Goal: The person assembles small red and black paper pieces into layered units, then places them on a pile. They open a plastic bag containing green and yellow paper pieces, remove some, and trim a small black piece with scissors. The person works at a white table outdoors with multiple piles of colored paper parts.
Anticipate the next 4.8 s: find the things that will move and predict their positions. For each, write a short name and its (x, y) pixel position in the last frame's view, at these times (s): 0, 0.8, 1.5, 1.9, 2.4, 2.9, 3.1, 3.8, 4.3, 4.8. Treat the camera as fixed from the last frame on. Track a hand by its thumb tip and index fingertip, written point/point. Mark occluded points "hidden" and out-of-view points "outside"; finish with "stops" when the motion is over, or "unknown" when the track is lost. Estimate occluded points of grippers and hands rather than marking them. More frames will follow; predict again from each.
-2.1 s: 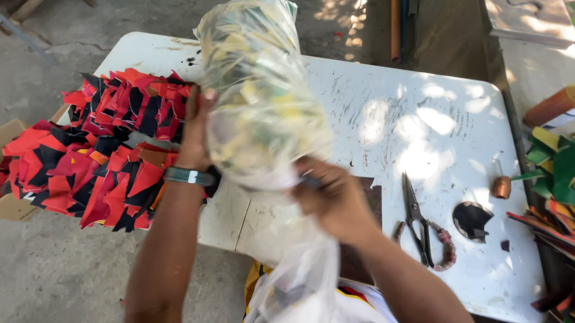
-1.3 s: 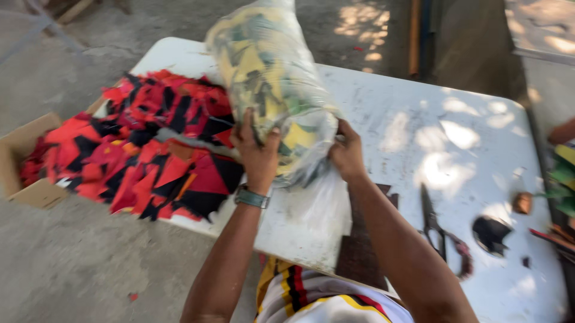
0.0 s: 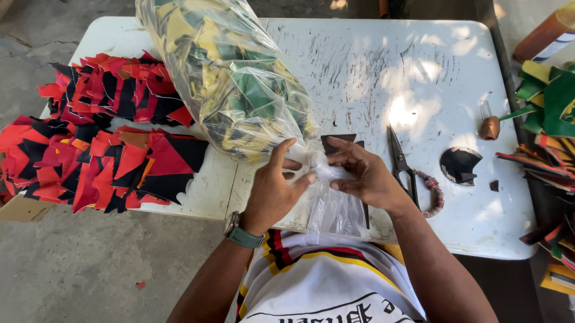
clear plastic bag of green and yellow pieces: (235, 81) (230, 62) (231, 78) (232, 87) (222, 66) (225, 73) (228, 78) (228, 72) (225, 70) (221, 64)
left hand: (310, 176)/(296, 145) (308, 205)/(299, 190) (304, 190)/(298, 182) (313, 197)/(301, 190) (312, 199)/(303, 188) (302, 198)/(296, 192) (291, 205)/(290, 203) (274, 196)/(274, 195) (294, 195)/(292, 191) (292, 196)/(299, 190)
right hand: (331, 188)/(325, 150) (323, 192)/(310, 181) (321, 179)/(309, 175) (324, 177)/(316, 172) (327, 186)/(323, 178) (323, 189)/(311, 178) (318, 200)/(312, 193) (298, 192)/(295, 188) (319, 187)/(307, 178) (319, 193)/(310, 182)

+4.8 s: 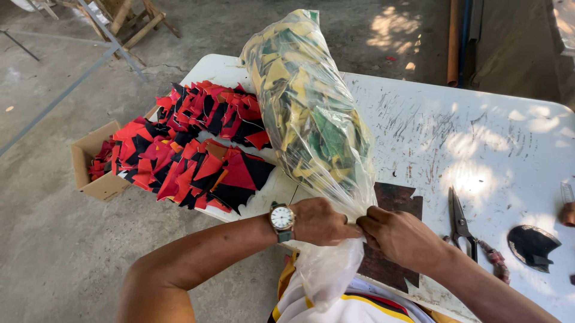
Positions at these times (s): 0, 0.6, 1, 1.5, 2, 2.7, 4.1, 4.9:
left hand: (345, 236)/(354, 231) (355, 239)/(356, 229) (356, 236)/(356, 227) (348, 237)/(349, 233) (344, 239)/(344, 235) (351, 240)/(349, 235) (349, 189)/(354, 183) (428, 276)/(435, 258)
right hand: (373, 240)/(365, 227) (377, 221)/(373, 211) (389, 237)/(384, 228) (378, 243)/(367, 230) (379, 230)/(368, 218) (396, 215)/(393, 205) (444, 286)/(419, 293) (450, 222)/(436, 231)

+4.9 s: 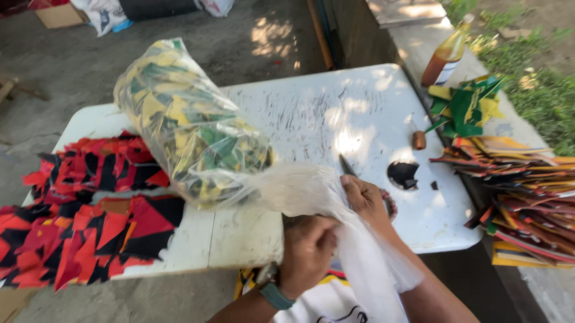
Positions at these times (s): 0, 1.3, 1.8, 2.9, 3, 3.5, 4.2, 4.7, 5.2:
clear plastic bag of green and yellow pieces: (193, 130) (191, 130) (186, 130) (196, 129) (194, 130) (192, 130) (185, 139) (188, 141) (176, 129)
left hand: (331, 232)/(330, 216) (255, 204)/(281, 203) (242, 217)/(251, 209) (193, 244)/(187, 222) (195, 270)/(187, 243) (247, 253)/(246, 219) (233, 246)/(228, 212) (232, 218)/(239, 225) (182, 196)/(199, 197)
right hand: (342, 183)/(339, 195) (342, 177)/(340, 169) (333, 175)/(333, 167) (323, 179)/(315, 177) (327, 177)/(321, 174) (347, 157)/(345, 154) (262, 237)/(255, 227) (333, 165)/(332, 150) (323, 174)/(336, 152)

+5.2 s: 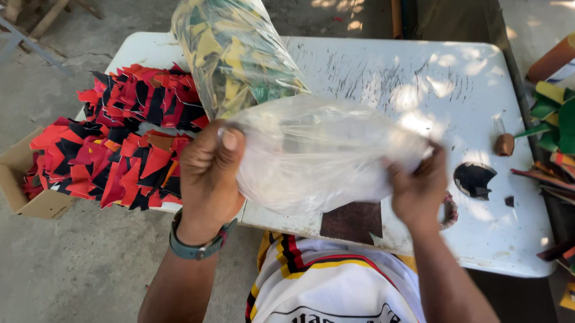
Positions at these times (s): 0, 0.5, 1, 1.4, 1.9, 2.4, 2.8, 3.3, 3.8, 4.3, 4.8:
clear plastic bag of green and yellow pieces: (244, 72) (243, 93) (239, 74) (247, 78) (254, 66) (251, 45) (258, 29) (279, 36) (273, 44) (278, 38) (264, 49)
left hand: (244, 151)/(258, 155) (343, 230)/(339, 176) (256, 148)/(257, 124) (312, 150)/(322, 125) (356, 161)/(329, 114) (309, 85)/(325, 60) (335, 74)/(350, 48) (367, 117)/(345, 78) (338, 62)/(333, 50) (349, 130)/(347, 118) (334, 93)/(329, 77)
right hand: (388, 157)/(411, 136) (370, 191)/(371, 191) (349, 158)/(370, 131) (349, 120)/(334, 117) (396, 95)/(390, 90) (381, 59)/(380, 69) (392, 113)/(406, 99) (372, 123)/(382, 103) (351, 132)/(370, 91) (382, 79)/(390, 77) (360, 106)/(361, 94)

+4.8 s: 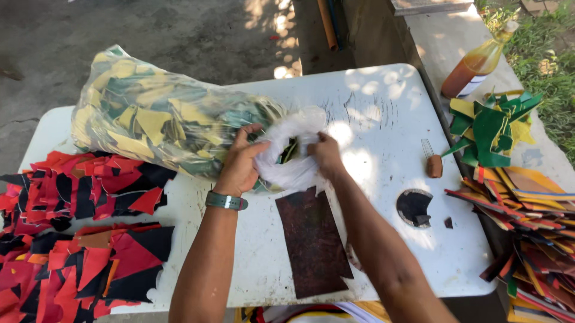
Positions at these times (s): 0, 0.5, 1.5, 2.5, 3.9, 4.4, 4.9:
clear plastic bag of green and yellow pieces: (184, 121) (234, 137) (234, 137) (181, 122) (186, 123) (188, 120) (185, 116)
handful of green and yellow pieces: hidden hidden hidden hidden hidden (319, 143) (304, 121)
small jagged black piece: (419, 211) (419, 211) (446, 245) (433, 248) stops
left hand: (269, 145)/(261, 127) (296, 199)/(290, 185) (406, 222)/(401, 206) (230, 156)/(204, 133) (296, 184)/(277, 141) (291, 167)/(283, 119) (295, 158)/(268, 103)
right hand: (300, 144)/(300, 129) (389, 246)/(382, 234) (442, 256)/(452, 234) (285, 146)/(290, 108) (278, 134)/(270, 121) (303, 130)/(303, 113) (308, 138)/(310, 111)

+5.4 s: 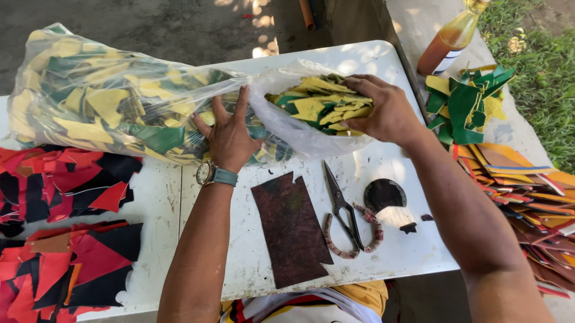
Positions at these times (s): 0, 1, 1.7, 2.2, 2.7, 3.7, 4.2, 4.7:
clear plastic bag of green and yellow pieces: (148, 108) (186, 117) stops
handful of green and yellow pieces: (322, 105) (334, 133) stops
brown leather finger guard: (411, 145) (411, 145) (411, 145) (411, 142) (411, 139) (339, 221) (348, 241) (356, 259)
left hand: (265, 146)/(242, 85) (341, 277)/(338, 252) (393, 189)/(394, 179) (413, 165)/(422, 144) (414, 143)/(414, 138) (343, 231)/(345, 205) (365, 276)/(370, 261) (345, 262)/(347, 248)
right hand: (343, 124)/(347, 81) (380, 178)/(370, 143) (451, 230)/(457, 218) (439, 238)/(443, 225) (433, 239)/(439, 223) (414, 259)/(401, 202) (421, 312)/(347, 253) (428, 269)/(356, 235)

